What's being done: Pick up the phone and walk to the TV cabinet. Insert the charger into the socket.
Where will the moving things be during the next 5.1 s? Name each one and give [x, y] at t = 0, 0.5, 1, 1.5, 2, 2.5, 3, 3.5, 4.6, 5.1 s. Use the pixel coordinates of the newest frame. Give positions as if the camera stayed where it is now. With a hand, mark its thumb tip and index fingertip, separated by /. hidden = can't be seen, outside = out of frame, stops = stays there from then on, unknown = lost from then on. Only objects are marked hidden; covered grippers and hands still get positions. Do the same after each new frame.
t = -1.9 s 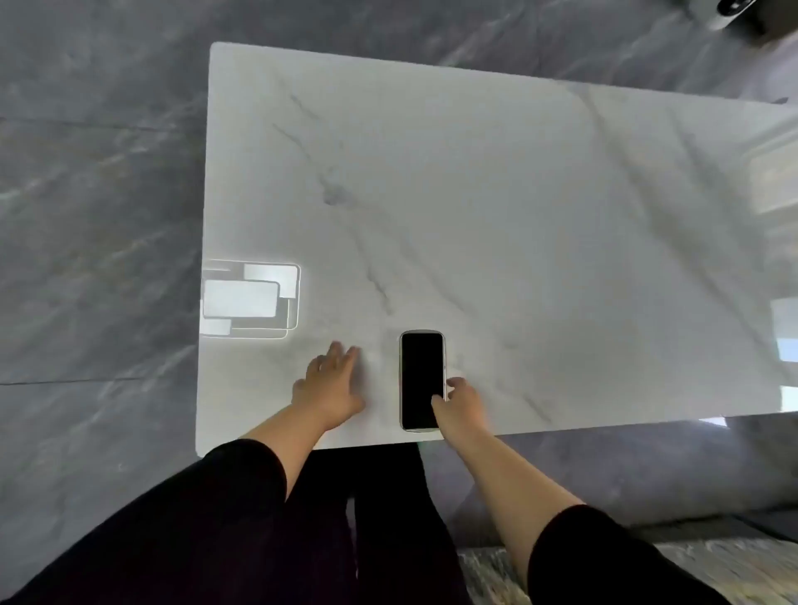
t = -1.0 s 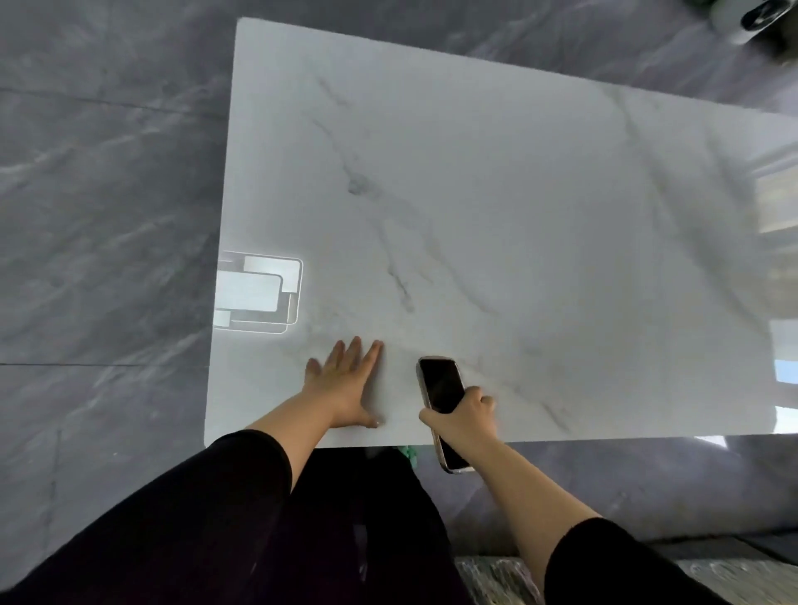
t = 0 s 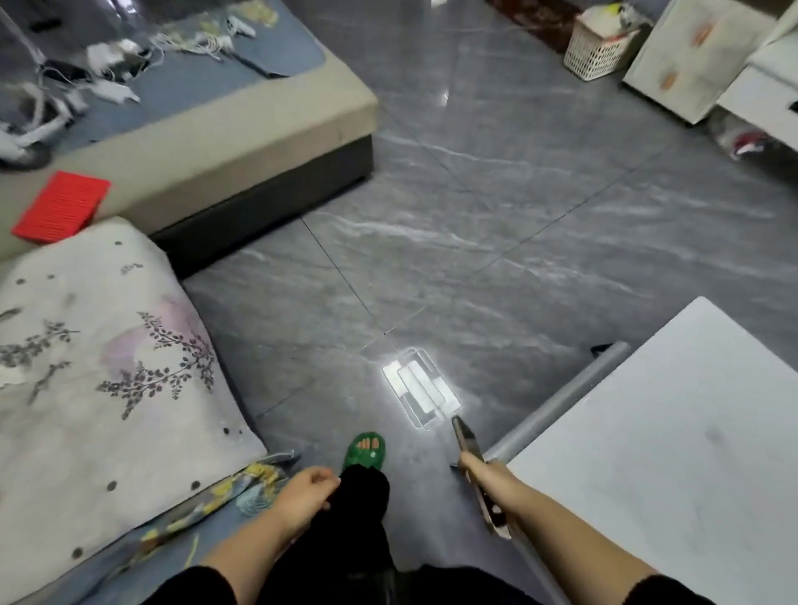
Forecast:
black smartphone: [481, 478] [561, 407] [669, 236] [775, 186] outside outside outside outside outside outside
left hand: [337, 481]/[339, 488] [439, 303]/[438, 307] [551, 184]/[548, 191] [692, 118]/[690, 125] outside outside outside outside outside outside
right hand: [458, 463]/[466, 483] [543, 395]/[548, 420] [650, 232]/[648, 250] [755, 191]/[745, 202] outside outside outside outside outside outside

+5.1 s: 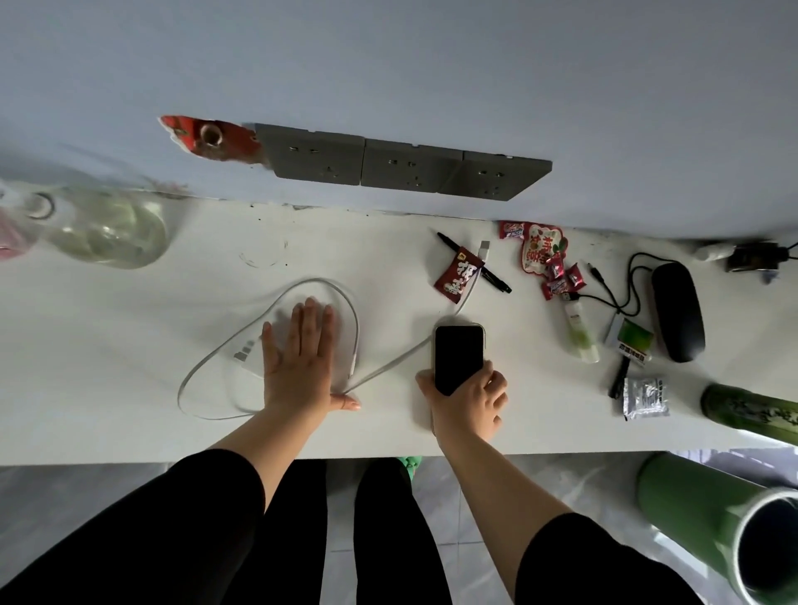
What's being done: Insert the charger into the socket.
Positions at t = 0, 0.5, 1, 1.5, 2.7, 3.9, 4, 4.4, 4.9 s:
black smartphone: [459, 372] [448, 385] stops
white charger plug: [248, 353] [248, 353] [273, 361] [344, 358] [404, 215] [408, 204] [404, 200] [404, 198] [402, 206]
left hand: [366, 401]/[322, 305] [271, 405]/[191, 317] [263, 405]/[188, 320] [321, 374]/[271, 289] [385, 363]/[338, 266] stops
right hand: [422, 373]/[490, 364] [307, 386]/[314, 366] [263, 381]/[289, 348] [325, 363]/[336, 368] [400, 211]/[385, 225] [401, 204]/[383, 212] [398, 199]/[383, 208] [395, 193]/[383, 205] [478, 275]/[478, 281]

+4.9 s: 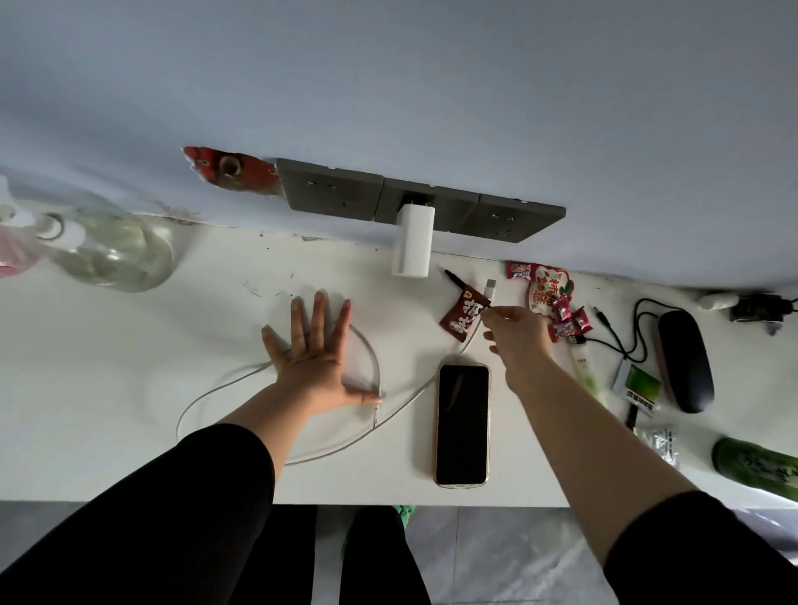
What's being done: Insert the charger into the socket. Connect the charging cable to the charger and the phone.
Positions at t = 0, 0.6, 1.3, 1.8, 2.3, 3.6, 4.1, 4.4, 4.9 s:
white charging cable: [309, 458] [309, 458] [309, 458] [309, 458] [309, 458] [325, 487] [319, 487] [316, 485] [312, 481]
right hand: [486, 311]/[486, 317] [418, 252]/[389, 263] [424, 243]/[396, 262] [405, 282]/[397, 266] [469, 296]/[476, 309] [409, 303]/[412, 316] [399, 291]/[401, 306] [402, 288]/[397, 301] [403, 281]/[399, 294]

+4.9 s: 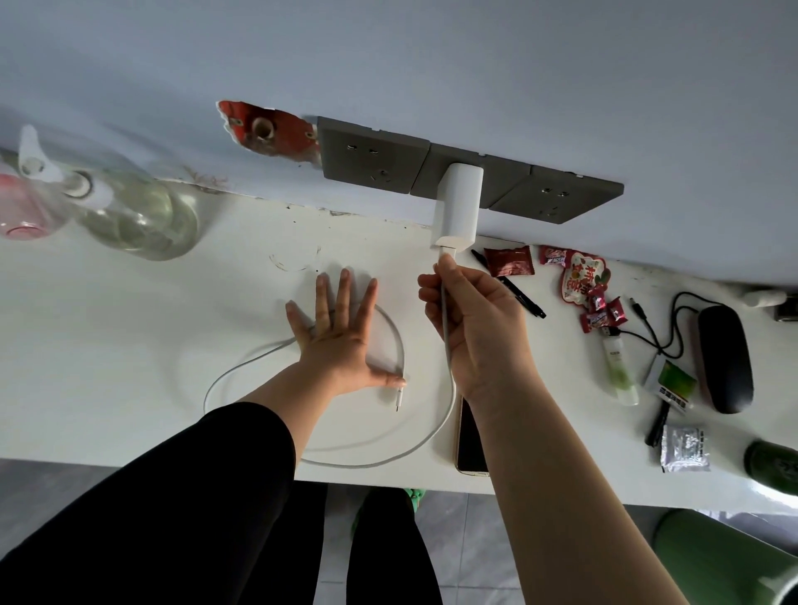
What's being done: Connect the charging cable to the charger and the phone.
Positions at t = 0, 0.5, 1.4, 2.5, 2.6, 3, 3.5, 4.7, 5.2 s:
black smartphone: [470, 443] [470, 443] [470, 443] [408, 372] [400, 371] [359, 399] hidden hidden hidden
white charging cable: [339, 465] [334, 465] [386, 516] [374, 519] [373, 517] [410, 577] hidden hidden hidden
left hand: [411, 384]/[372, 276] [409, 372]/[370, 277] [447, 359]/[460, 332] [387, 406]/[386, 317] [401, 400]/[398, 322] [347, 423]/[338, 335] unknown
right hand: [440, 261]/[436, 274] [426, 376]/[410, 364] [575, 410]/[563, 388] [477, 391]/[474, 391] [478, 389]/[475, 391] [525, 399]/[526, 404] unknown

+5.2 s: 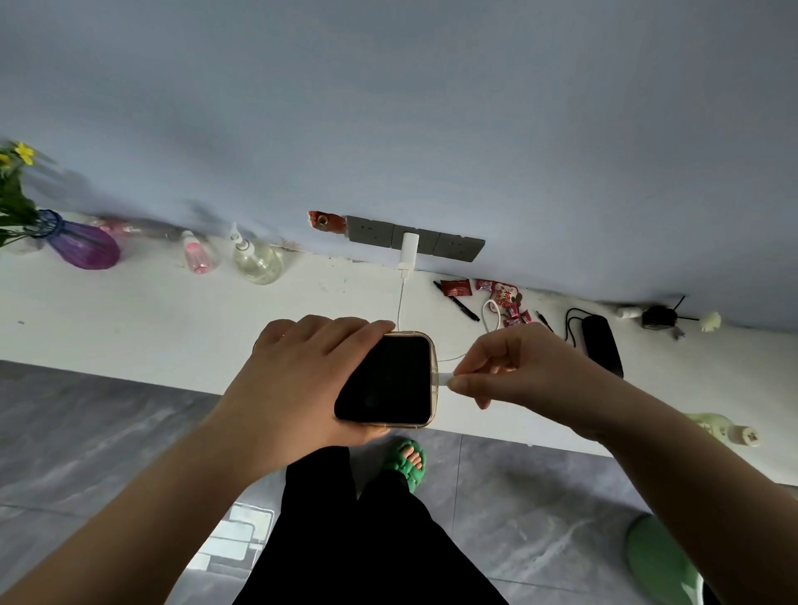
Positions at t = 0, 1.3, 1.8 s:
black smartphone: [377, 379] [262, 326] [278, 324]
white charging cable: [400, 306] [378, 318] [388, 322]
left hand: [387, 427]/[379, 329] [232, 344]/[238, 310] [254, 343]/[259, 306]
right hand: [446, 383]/[453, 388] [285, 352]/[299, 306] [302, 352]/[318, 313]

